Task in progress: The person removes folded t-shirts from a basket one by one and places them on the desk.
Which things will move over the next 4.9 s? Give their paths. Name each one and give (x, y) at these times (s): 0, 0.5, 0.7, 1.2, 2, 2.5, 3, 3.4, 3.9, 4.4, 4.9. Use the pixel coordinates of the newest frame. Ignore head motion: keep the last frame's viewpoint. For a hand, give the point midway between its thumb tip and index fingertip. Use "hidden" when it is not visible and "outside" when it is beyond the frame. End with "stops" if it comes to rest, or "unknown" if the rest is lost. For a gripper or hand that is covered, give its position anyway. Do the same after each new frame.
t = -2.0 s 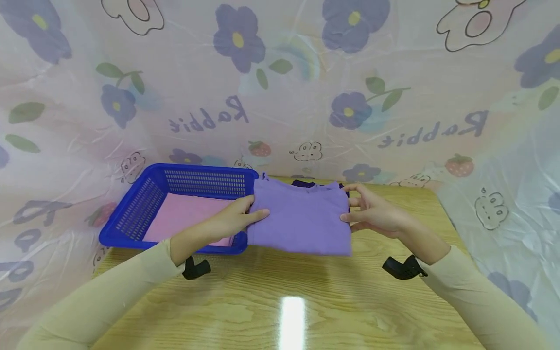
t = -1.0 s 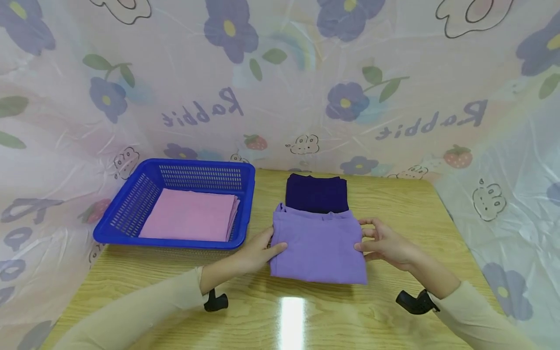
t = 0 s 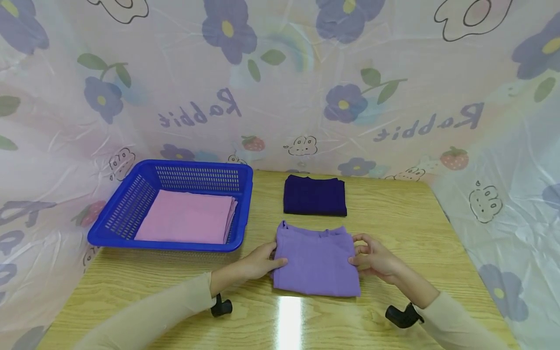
left hand: (289, 255) (282, 267) (279, 269) (275, 267) (274, 267) (259, 239) (238, 212) (216, 195) (195, 181) (175, 177) (161, 178)
right hand: (352, 253) (351, 256) (351, 259) (355, 253) (337, 225) (312, 212) (289, 197) (270, 188) (249, 183) (229, 182) (218, 185)

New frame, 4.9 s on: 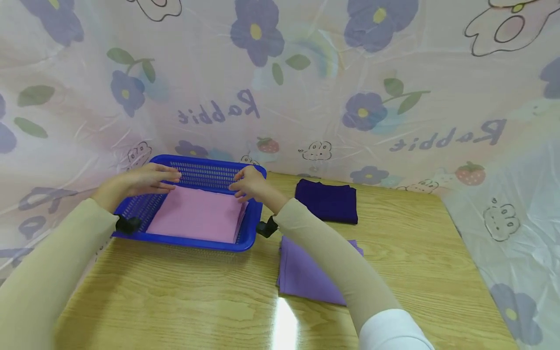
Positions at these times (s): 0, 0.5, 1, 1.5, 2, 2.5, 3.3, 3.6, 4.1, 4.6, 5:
left hand: (178, 173) (174, 179) (167, 187) (166, 193) (168, 200) (170, 204) (167, 209) (168, 210) (169, 211) (171, 209) (169, 204)
right hand: (233, 184) (229, 190) (236, 190) (234, 200) (233, 205) (234, 208) (232, 209) (230, 213) (231, 212) (233, 206) (234, 204)

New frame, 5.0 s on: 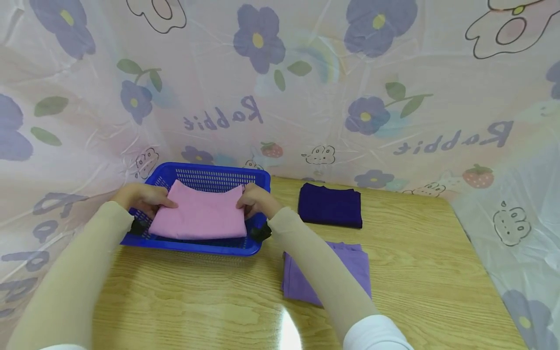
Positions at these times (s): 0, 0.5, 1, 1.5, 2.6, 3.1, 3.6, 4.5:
folded pink t-shirt: (200, 211) (203, 203) (210, 198) (227, 193) (274, 198) (297, 202) (310, 205) (340, 207)
left hand: (175, 207) (179, 199) (184, 190) (201, 184) (243, 186) (265, 189) (278, 192) (308, 192)
right hand: (238, 208) (241, 198) (251, 190) (268, 184) (316, 191) (339, 194) (354, 197) (384, 198)

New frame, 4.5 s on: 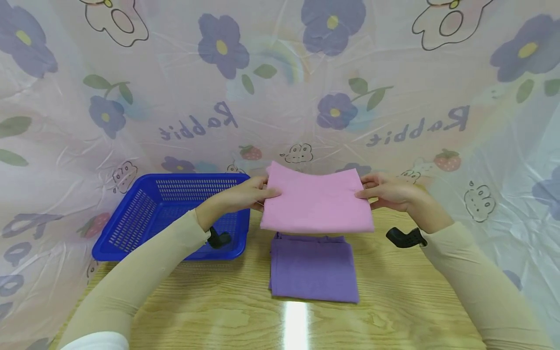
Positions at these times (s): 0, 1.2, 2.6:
folded pink t-shirt: (316, 201) (357, 203) (397, 216)
left hand: (283, 190) (323, 195) (363, 212)
right hand: (357, 189) (397, 191) (434, 206)

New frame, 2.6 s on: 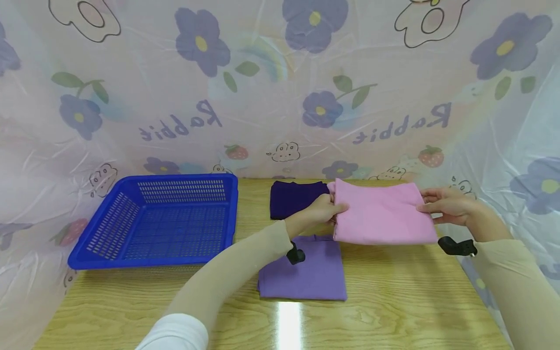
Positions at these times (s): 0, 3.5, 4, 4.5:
folded pink t-shirt: (383, 213) (387, 230) stops
left hand: (350, 210) (354, 231) (351, 230) unknown

